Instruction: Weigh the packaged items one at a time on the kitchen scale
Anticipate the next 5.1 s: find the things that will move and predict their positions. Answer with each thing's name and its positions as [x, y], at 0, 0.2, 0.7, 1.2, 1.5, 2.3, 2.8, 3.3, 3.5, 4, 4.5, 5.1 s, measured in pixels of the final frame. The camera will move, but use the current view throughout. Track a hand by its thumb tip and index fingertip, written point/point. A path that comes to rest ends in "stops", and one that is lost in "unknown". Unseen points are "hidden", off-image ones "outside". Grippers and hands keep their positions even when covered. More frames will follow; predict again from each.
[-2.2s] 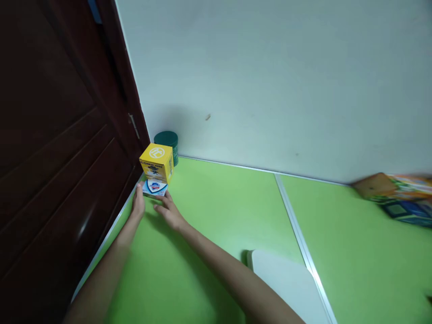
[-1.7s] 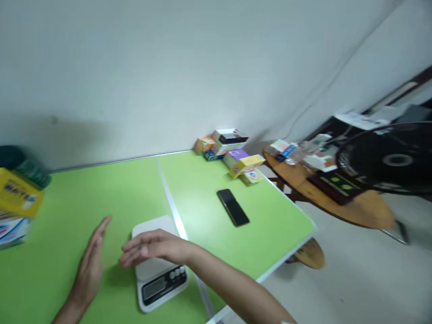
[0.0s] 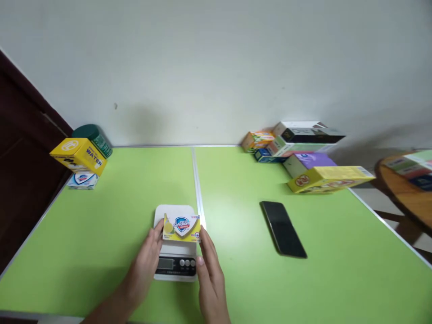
yellow and white soap box: [182, 228] [173, 225] [175, 225] [176, 226] [120, 199] [76, 174] hidden hidden hidden hidden [78, 178] [78, 178]
long yellow snack box: [329, 179] [329, 179] [329, 179] [329, 179] [329, 179] [329, 179] [329, 179] [329, 179] [329, 179] [341, 181] [189, 218] [179, 221]
left hand: [148, 227]/[163, 217] [144, 221]/[162, 215] [117, 228]/[128, 216] unknown
right hand: [199, 255]/[202, 230] [186, 249]/[191, 228] [228, 240]/[223, 223] [189, 242]/[191, 226] [121, 217]/[135, 197] [69, 184]/[86, 173] [199, 220]/[189, 212] [389, 206]/[354, 199] [399, 191]/[368, 184] [422, 192]/[372, 178] [243, 256]/[227, 222] [254, 252]/[232, 228]

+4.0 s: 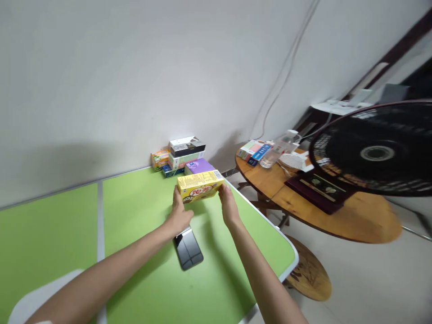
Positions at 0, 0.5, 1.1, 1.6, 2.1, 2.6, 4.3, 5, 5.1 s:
long yellow snack box: [200, 185] [47, 302] [40, 314] [40, 314] [40, 314] [35, 309] outside stops
left hand: [192, 214]/[174, 186] outside outside outside outside outside [10, 238]/[18, 221] [188, 183]/[190, 180] [197, 176]/[196, 172]
right hand: [226, 183]/[214, 177] outside/[96, 280] [121, 307]/[113, 281] [116, 314]/[113, 287] [91, 323]/[91, 294] [80, 320]/[93, 289] [5, 281]/[5, 263] [212, 173]/[209, 171] [214, 166]/[214, 164]

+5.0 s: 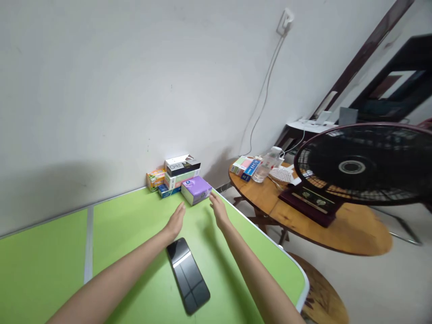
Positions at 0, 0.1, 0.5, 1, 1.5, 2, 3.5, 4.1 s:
purple tissue pack: [196, 189] [196, 189] [194, 202] [138, 254] outside outside outside outside
left hand: [186, 205]/[187, 201] [194, 196]/[193, 192] [176, 196]/[180, 195] [79, 286]/[102, 255] outside unknown
right hand: [208, 192]/[205, 191] [210, 184]/[210, 182] [211, 193]/[203, 194] [154, 258]/[152, 233] outside outside unknown

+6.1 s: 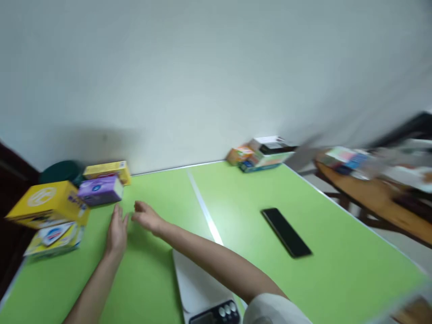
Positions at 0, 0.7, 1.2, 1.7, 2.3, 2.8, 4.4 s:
silver and black toothpaste box: [277, 147] [277, 147] [277, 148] [236, 208] [112, 210] stops
right hand: [134, 218]/[135, 200] [319, 153]/[311, 153] [322, 136]/[303, 138] [319, 231]/[290, 210] [258, 287]/[238, 260] [260, 276]/[239, 255] [146, 197]/[140, 197]

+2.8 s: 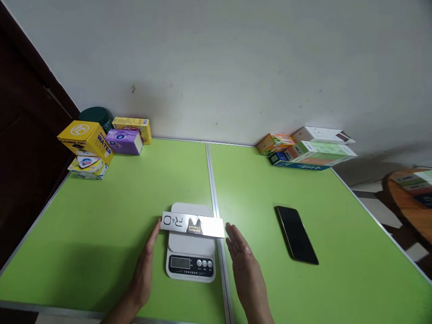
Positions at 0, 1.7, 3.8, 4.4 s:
green and white toothpaste box: [327, 149] [327, 149] [216, 226] [193, 226]
left hand: [147, 245]/[157, 223] [128, 162]/[135, 158] [178, 260]/[170, 212] [146, 254]/[148, 223]
right hand: [243, 243]/[230, 225] [158, 152]/[153, 153] [274, 264]/[254, 230] [262, 255]/[247, 233]

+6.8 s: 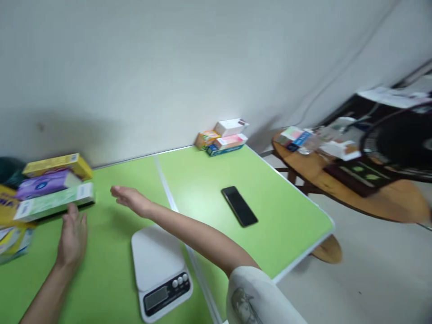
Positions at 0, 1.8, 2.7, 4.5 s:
pink and white toothpaste box: [230, 141] [187, 224] [165, 249] [165, 249]
right hand: [113, 186]/[108, 190] [234, 238]/[221, 215] [222, 241]/[207, 227] [144, 203]/[138, 191]

